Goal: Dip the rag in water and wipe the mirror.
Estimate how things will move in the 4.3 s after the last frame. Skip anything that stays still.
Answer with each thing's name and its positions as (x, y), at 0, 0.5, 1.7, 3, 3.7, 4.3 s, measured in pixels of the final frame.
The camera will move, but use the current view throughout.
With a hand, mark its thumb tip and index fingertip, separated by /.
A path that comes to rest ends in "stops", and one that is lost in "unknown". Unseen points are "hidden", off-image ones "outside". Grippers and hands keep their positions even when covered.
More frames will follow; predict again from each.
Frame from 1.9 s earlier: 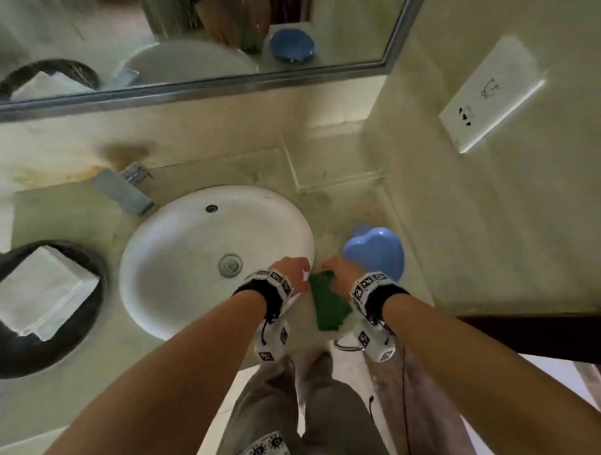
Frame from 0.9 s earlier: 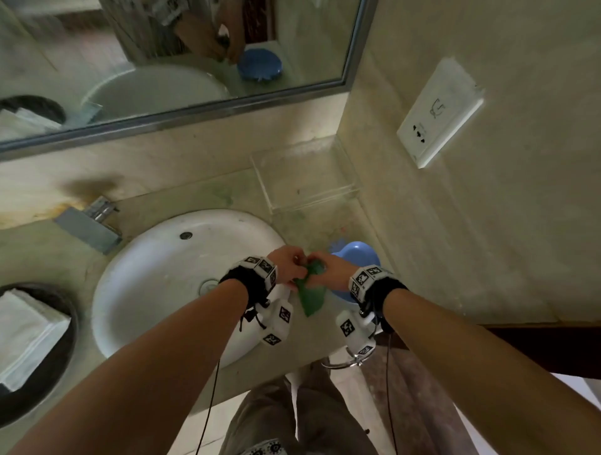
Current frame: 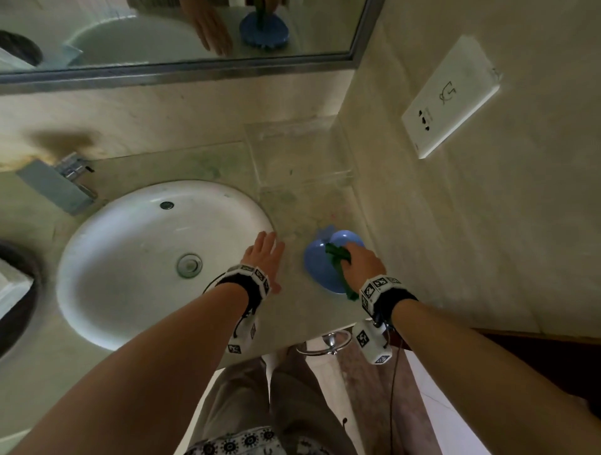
green rag: (339, 262) (339, 262) (346, 228) hidden hidden hidden
left hand: (279, 290)/(279, 239) (266, 300)/(275, 243) (266, 241)/(269, 205) unknown
right hand: (344, 256)/(343, 247) (344, 257)/(345, 258) (352, 230)/(354, 224) unknown

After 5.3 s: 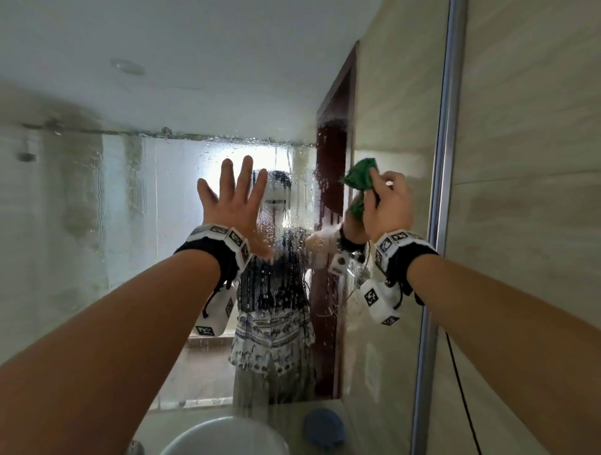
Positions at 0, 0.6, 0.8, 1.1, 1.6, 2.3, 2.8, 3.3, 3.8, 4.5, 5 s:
green rag: (362, 176) (323, 149) (300, 208) (319, 192) (311, 138) (301, 179) (241, 168) (260, 214) (226, 226) (231, 170) (183, 247)
left hand: (278, 256)/(260, 169) (278, 255)/(260, 169) (278, 254)/(259, 169) (254, 244)/(242, 169) (231, 242)/(196, 161) (231, 243)/(194, 162) (232, 244)/(195, 162) (229, 244)/(194, 162) (228, 238)/(194, 164) (116, 255)/(97, 164) (118, 259)/(98, 166)
right hand: (371, 189)/(373, 169) (331, 153)/(329, 141) (314, 217)/(304, 197) (330, 201)/(323, 180) (326, 146)/(321, 124) (313, 188)/(309, 166) (256, 176)/(247, 154) (274, 219)/(261, 202) (240, 240)/(231, 217) (238, 190)/(242, 159) (204, 252)/(184, 234)

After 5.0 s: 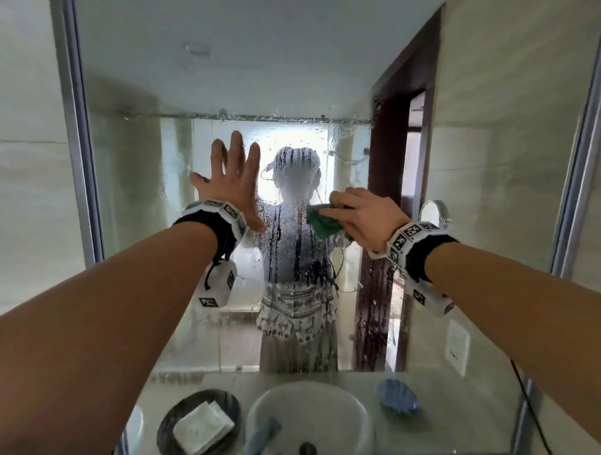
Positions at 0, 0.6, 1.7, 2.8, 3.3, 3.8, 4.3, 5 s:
green rag: (323, 220) (324, 145) (280, 237) (255, 246) (259, 138) (225, 244) (255, 146) (180, 231)
left hand: (269, 231)/(254, 145) (267, 235)/(254, 148) (239, 242)/(230, 164) (202, 249)/(189, 164) (202, 251)/(189, 165) (201, 251)/(189, 165) (176, 238)/(174, 164) (129, 243)/(114, 155)
right hand: (343, 225)/(324, 209) (339, 150)/(330, 132) (296, 239)/(277, 227) (275, 250)/(252, 243) (269, 152)/(267, 129) (250, 248)/(225, 239) (268, 171)/(267, 134) (196, 233)/(181, 218)

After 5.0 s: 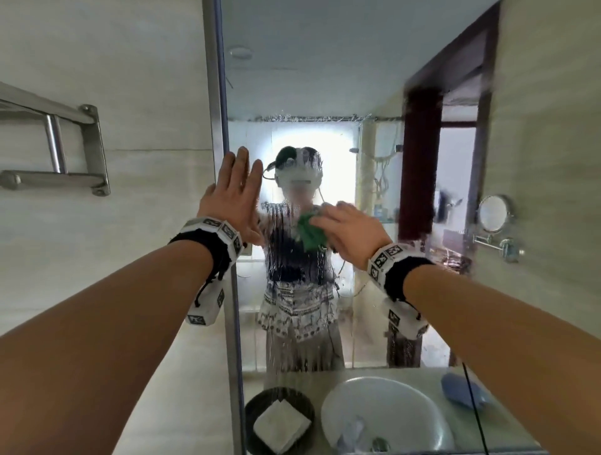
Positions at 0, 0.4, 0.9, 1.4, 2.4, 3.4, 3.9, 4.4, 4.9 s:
green rag: (312, 232) (394, 130) (296, 243) (304, 130) (246, 131) (248, 207) (244, 291) (268, 306) (370, 295)
left hand: (265, 244)/(256, 159) (265, 246)/(256, 161) (253, 248)/(242, 162) (239, 254)/(226, 164) (227, 257)/(222, 166) (226, 256)/(220, 172) (235, 296)/(220, 217) (231, 291)/(218, 216) (296, 263)/(291, 244)
right hand: (327, 233)/(312, 219) (403, 143)/(406, 128) (316, 249)/(295, 235) (321, 149)/(311, 123) (263, 145)/(254, 121) (264, 215)/(250, 197) (256, 294)/(244, 285) (284, 307)/(265, 303) (391, 293)/(366, 287)

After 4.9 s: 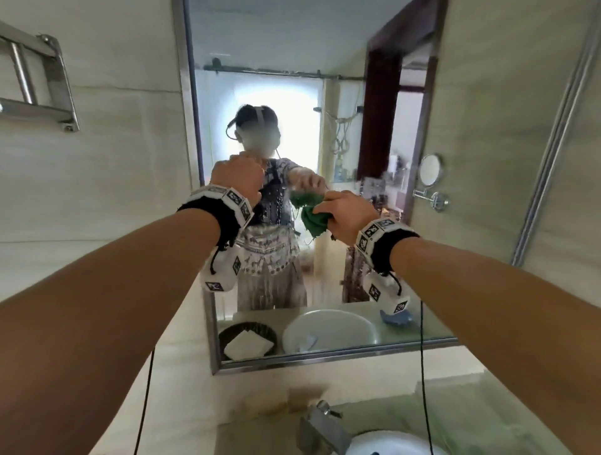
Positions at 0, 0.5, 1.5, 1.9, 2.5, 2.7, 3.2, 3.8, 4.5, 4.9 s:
green rag: (315, 220) (502, 231) (527, 192) (525, 155) (513, 190) (520, 153) (482, 211) (476, 183) (484, 150) (435, 224)
left hand: (256, 194)/(253, 180) (422, 204)/(416, 207) (448, 227)/(467, 177) (434, 234)/(462, 178) (438, 237)/(463, 178) (438, 238)/(463, 178) (437, 238)/(462, 178) (418, 217)/(432, 176) (403, 233)/(406, 177) (402, 234)/(405, 178)
right hand: (329, 217)/(312, 214) (526, 231)/(497, 221) (545, 197)/(535, 185) (536, 167)/(532, 145) (522, 195)/(512, 179) (534, 161)/(528, 142) (493, 218)/(480, 203) (486, 188)/(477, 178) (492, 159)/(490, 142) (447, 220)/(433, 219)

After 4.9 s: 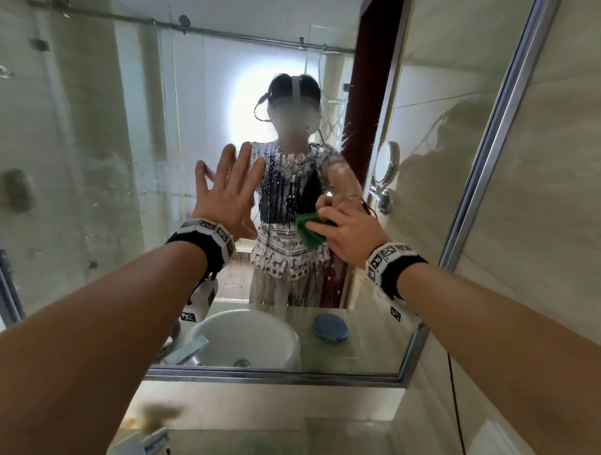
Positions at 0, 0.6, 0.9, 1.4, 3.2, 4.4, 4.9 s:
green rag: (311, 230) (321, 137) (280, 238) (283, 173) (206, 233) (156, 202) (130, 195)
left hand: (258, 238)/(256, 158) (261, 238)/(257, 159) (245, 228)/(249, 162) (189, 237)/(167, 159) (190, 238)/(161, 152) (115, 240)/(74, 156) (115, 240)/(75, 157)
right hand: (329, 225)/(309, 222) (332, 148)/(332, 123) (293, 239)/(274, 230) (298, 178)/(290, 159) (229, 244)/(208, 232) (173, 215)/(156, 196) (148, 209)/(133, 188)

